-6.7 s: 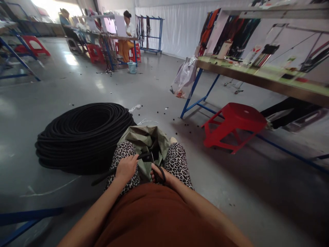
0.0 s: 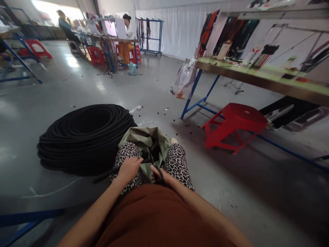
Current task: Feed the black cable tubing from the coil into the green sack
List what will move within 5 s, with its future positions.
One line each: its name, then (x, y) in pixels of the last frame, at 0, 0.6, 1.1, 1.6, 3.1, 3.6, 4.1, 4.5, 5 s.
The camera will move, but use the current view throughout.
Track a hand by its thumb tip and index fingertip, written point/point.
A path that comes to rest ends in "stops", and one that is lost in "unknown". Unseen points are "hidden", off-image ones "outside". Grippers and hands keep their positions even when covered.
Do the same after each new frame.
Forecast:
black tubing length: (119, 169) (119, 169) (119, 169) (120, 169) (123, 167) (118, 169) (123, 164) stops
black-handled scissors: (156, 167) (156, 167) (157, 167) (156, 168) (157, 168) (159, 164) (157, 163) (157, 162) (157, 160)
left hand: (140, 163)/(143, 160) (140, 164)/(143, 160) (140, 164)/(143, 160) (140, 163)/(143, 159) (140, 161)/(144, 156) (137, 160)/(140, 155) (143, 154)/(145, 150) (144, 155)/(146, 152) (144, 157)/(147, 153)
right hand: (150, 164)/(152, 175) (151, 166)/(153, 175) (151, 164)/(152, 174) (149, 165)/(152, 174) (151, 167)/(155, 175) (153, 162)/(156, 172) (151, 160)/(151, 169) (150, 160)/(152, 168) (150, 159)/(154, 166)

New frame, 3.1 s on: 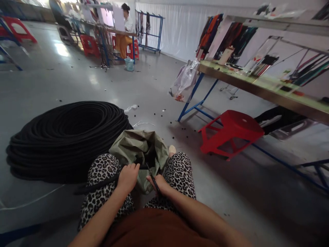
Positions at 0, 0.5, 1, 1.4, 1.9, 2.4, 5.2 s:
black tubing length: (114, 178) (108, 183) (115, 177) stops
black-handled scissors: (153, 178) (156, 175) (154, 173) (153, 173) (154, 170) (155, 171) (155, 173)
left hand: (135, 171)/(139, 165) (132, 171)/(135, 164) (138, 164)/(140, 158) (140, 166)/(142, 161) (139, 167)/(143, 162) (140, 167)/(144, 161) (138, 166)/(139, 162)
right hand: (147, 178)/(150, 186) (149, 173)/(152, 184) (147, 170)/(146, 179) (146, 171)/(147, 179) stops

